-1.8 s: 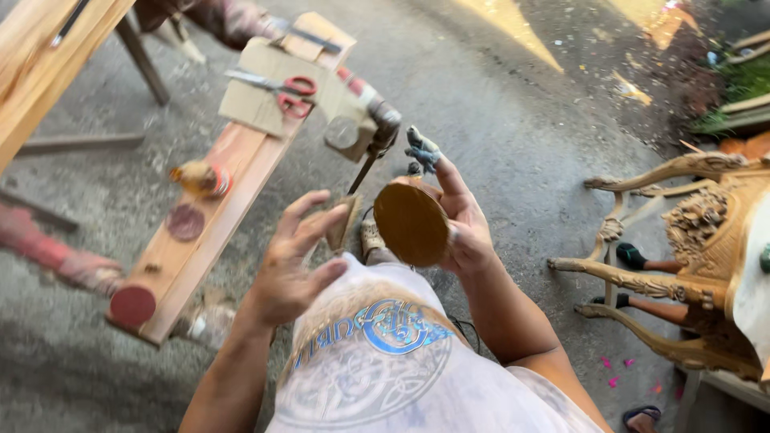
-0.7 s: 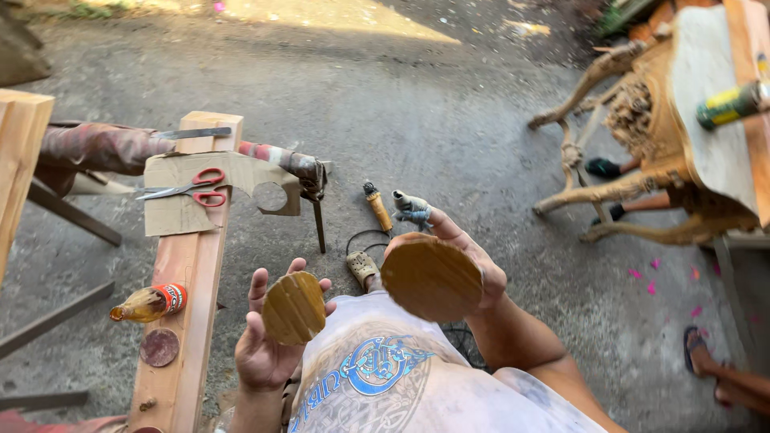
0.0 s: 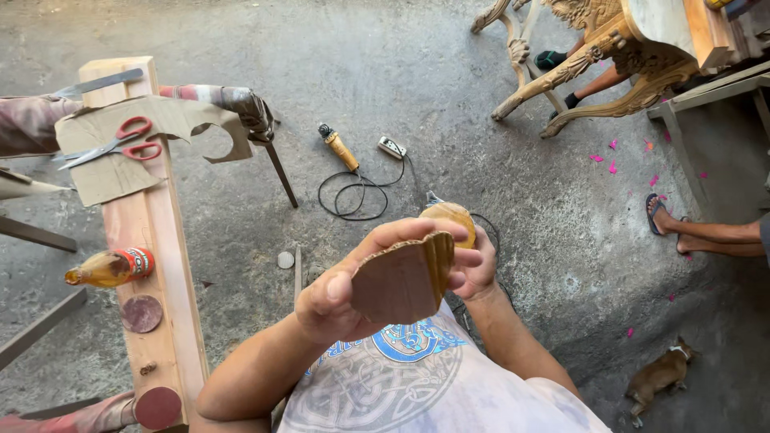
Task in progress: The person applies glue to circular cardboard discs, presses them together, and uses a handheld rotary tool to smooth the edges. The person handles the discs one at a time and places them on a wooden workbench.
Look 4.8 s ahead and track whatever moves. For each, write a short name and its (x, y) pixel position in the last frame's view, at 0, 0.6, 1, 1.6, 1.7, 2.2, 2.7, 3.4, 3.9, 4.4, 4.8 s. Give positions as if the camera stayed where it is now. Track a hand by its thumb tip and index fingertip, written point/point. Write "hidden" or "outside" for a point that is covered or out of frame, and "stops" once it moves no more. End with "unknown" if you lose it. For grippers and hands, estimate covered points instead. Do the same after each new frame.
ridged cardboard disc: (402, 280) (550, 259) (576, 231) (374, 181) (364, 186) (349, 195) (344, 190) (348, 196) (252, 324) (178, 358) (174, 344)
smooth cardboard disc: (450, 223) (496, 215) (524, 215) (441, 182) (430, 179) (367, 182) (363, 189) (356, 162) (310, 208) (196, 192) (92, 198)
left hand: (337, 281)/(433, 226) (561, 227)/(630, 236) (592, 171)/(628, 203) (345, 188)/(375, 161) (332, 195)/(359, 168) (316, 204)/(345, 176) (313, 205)/(346, 179) (370, 217)/(342, 194) (226, 354)/(221, 316) (108, 404)/(136, 347) (112, 379)/(132, 333)
right hand: (471, 220)/(440, 214) (531, 225)/(501, 219) (580, 203)/(544, 194) (464, 149)/(434, 149) (446, 151)/(418, 146) (377, 205)/(364, 172) (379, 213)/(354, 189) (356, 157)/(335, 166) (291, 206)/(266, 221) (134, 195)/(121, 214) (3, 214)/(24, 226)

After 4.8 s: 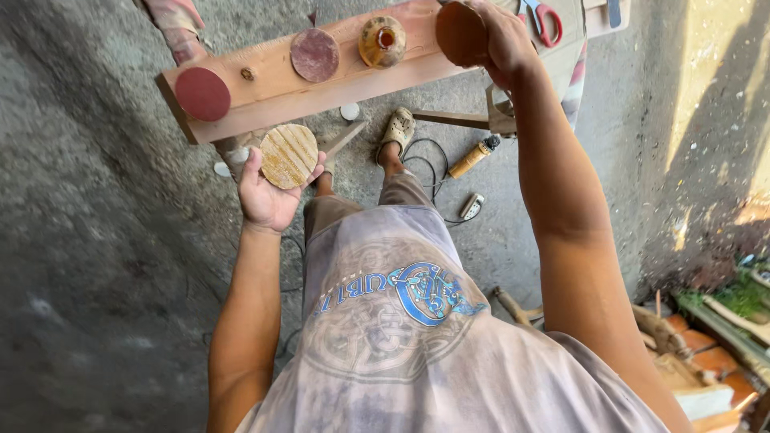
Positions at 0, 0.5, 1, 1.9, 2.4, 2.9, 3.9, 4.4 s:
ridged cardboard disc: (288, 156) (303, 119) (285, 84) stops
smooth cardboard disc: (462, 34) (441, 38) stops
round red sanding pad: (202, 94) (202, 94) (211, 98) (330, 227) (363, 262) (373, 237) (432, 262) (490, 285)
yellow angle grinder: (473, 158) (473, 158) (473, 158) (473, 158) hidden hidden (489, 224) (534, 224)
left hand: (247, 135)/(297, 118) (250, 83)/(307, 61) (233, 110)/(174, 49) (354, 237)/(362, 221) (391, 254)/(398, 242) (403, 239)/(405, 232) (501, 394)/(506, 356) (500, 357)/(524, 331)
right hand: outside outside (489, 126)/(482, 108) (442, 254)/(461, 246) unknown

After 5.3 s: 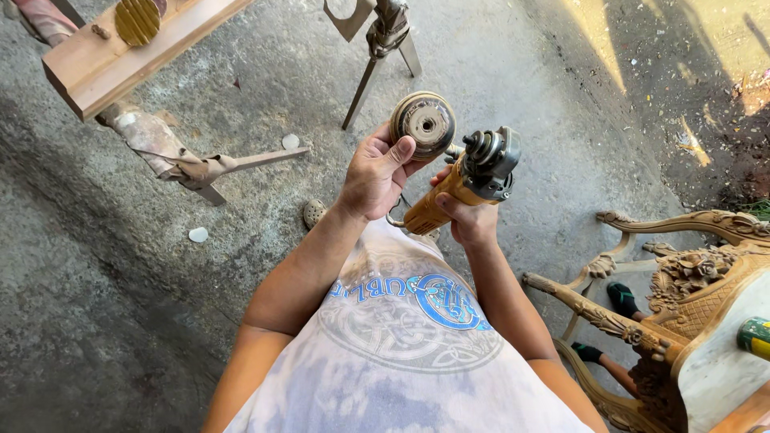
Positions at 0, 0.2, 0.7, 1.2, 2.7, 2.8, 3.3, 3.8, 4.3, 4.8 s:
round red sanding pad: (423, 125) (423, 127) (415, 126) (437, 118) (446, 124) (448, 123) (443, 124) (441, 126) stops
yellow angle grinder: (463, 184) (461, 183) (452, 183) (447, 177) (454, 183) (455, 182) (452, 182) stops
left hand: (407, 139)/(424, 118) (408, 145)/(421, 124) (395, 128)/(416, 116) (419, 139)/(432, 108) (430, 138)/(437, 104) (433, 142)/(442, 107) (423, 131)/(431, 131) (428, 129)/(427, 111) (434, 139)/(440, 120) (423, 122)/(427, 129)
right hand: (436, 196)/(453, 159) (432, 196)/(449, 157) (421, 197)/(437, 160) (418, 185)/(430, 153) (431, 185)/(446, 152) (430, 184)/(446, 152) (427, 184)/(443, 151) stops

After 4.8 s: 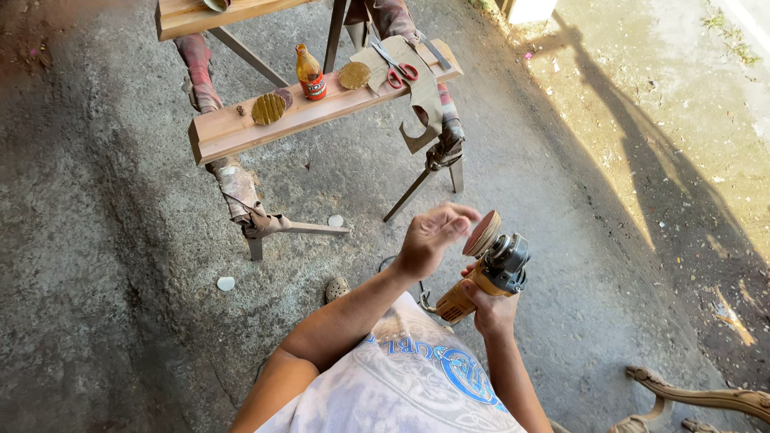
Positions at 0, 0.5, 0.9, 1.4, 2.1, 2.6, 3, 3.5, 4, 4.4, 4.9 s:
round red sanding pad: (482, 235) (483, 233) (483, 232) (492, 232) (488, 233) (522, 216) (510, 185) (479, 174) (468, 170) stops
yellow angle grinder: (485, 280) (484, 280) (486, 281) (490, 280) (488, 281) (506, 268) (502, 237) (468, 233) (462, 231) (466, 235) (460, 236)
left hand: (470, 224)/(471, 232) (472, 232)/(476, 216) (484, 245)/(482, 206) (492, 254)/(492, 209) (487, 251)/(487, 209) (478, 298)/(470, 235) (475, 296)/(476, 255) (450, 284)/(450, 246) (441, 289)/(441, 252) (440, 295)/(444, 256) (443, 292)/(450, 253)
right hand: (461, 282)/(479, 256) (461, 283)/(478, 258) (461, 284)/(481, 255) (466, 282)/(486, 250) (463, 283)/(481, 253) (488, 269)/(496, 245) (482, 248)/(475, 238) (470, 202)/(448, 203) (467, 205)/(449, 207) (472, 211)/(456, 217) (466, 211)/(451, 209)

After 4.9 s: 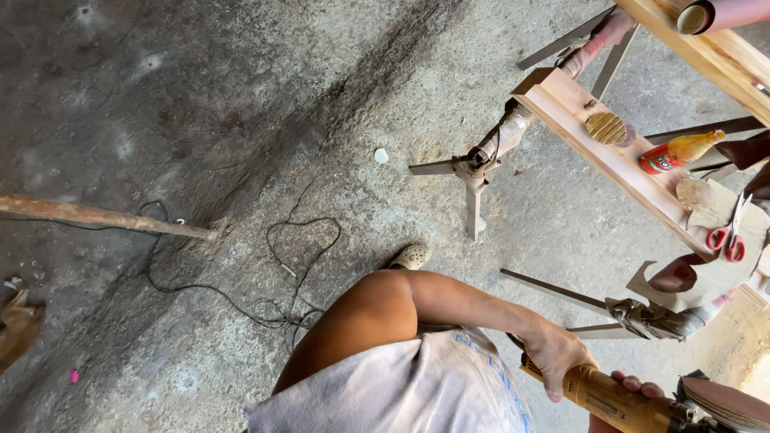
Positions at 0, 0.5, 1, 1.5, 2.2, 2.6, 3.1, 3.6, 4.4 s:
round red sanding pad: (729, 405) (717, 391) (719, 405) (709, 414) (699, 415) (685, 421) (683, 421) (672, 407) (685, 426)
yellow angle grinder: (628, 409) (614, 400) (612, 412) (609, 414) (597, 415) (585, 416) (584, 415) (576, 407) (573, 413)
left hand: (552, 409)/(591, 398) (722, 427)/outside (703, 424)/(751, 404) (699, 432)/(750, 413) (688, 431)/(740, 418) outside/(744, 426) outside/(740, 432) (680, 414)/outside outside/(761, 411)
right hand: (668, 410)/(656, 389) outside/(685, 389) outside/(686, 394) outside/(677, 396) outside/(680, 399) outside/(679, 405) outside/(675, 414) outside/(647, 393) outside/(665, 406)

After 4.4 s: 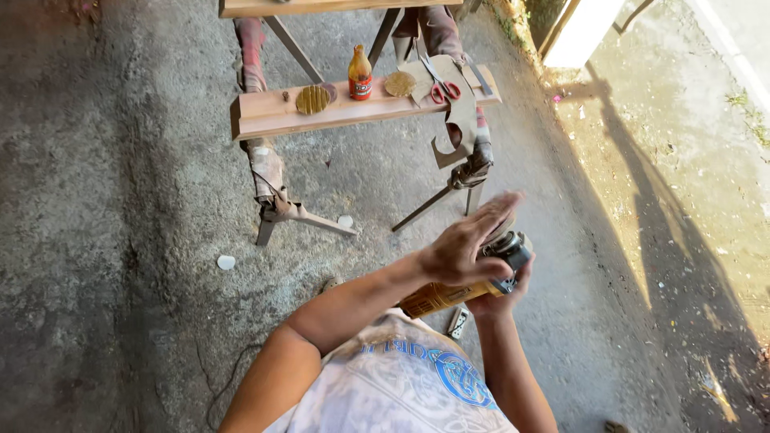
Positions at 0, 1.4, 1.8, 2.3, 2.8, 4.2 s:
left hand: (500, 248)/(505, 179) (516, 238)/(519, 198) (512, 237)/(522, 209) (511, 240)/(520, 206) (511, 245)/(522, 215) (500, 259)/(510, 226)
right hand: (541, 251)/(492, 223) (547, 259)/(509, 228) (548, 262)/(511, 231) (547, 265)/(509, 233) (547, 270)/(508, 239) (540, 284)/(503, 254)

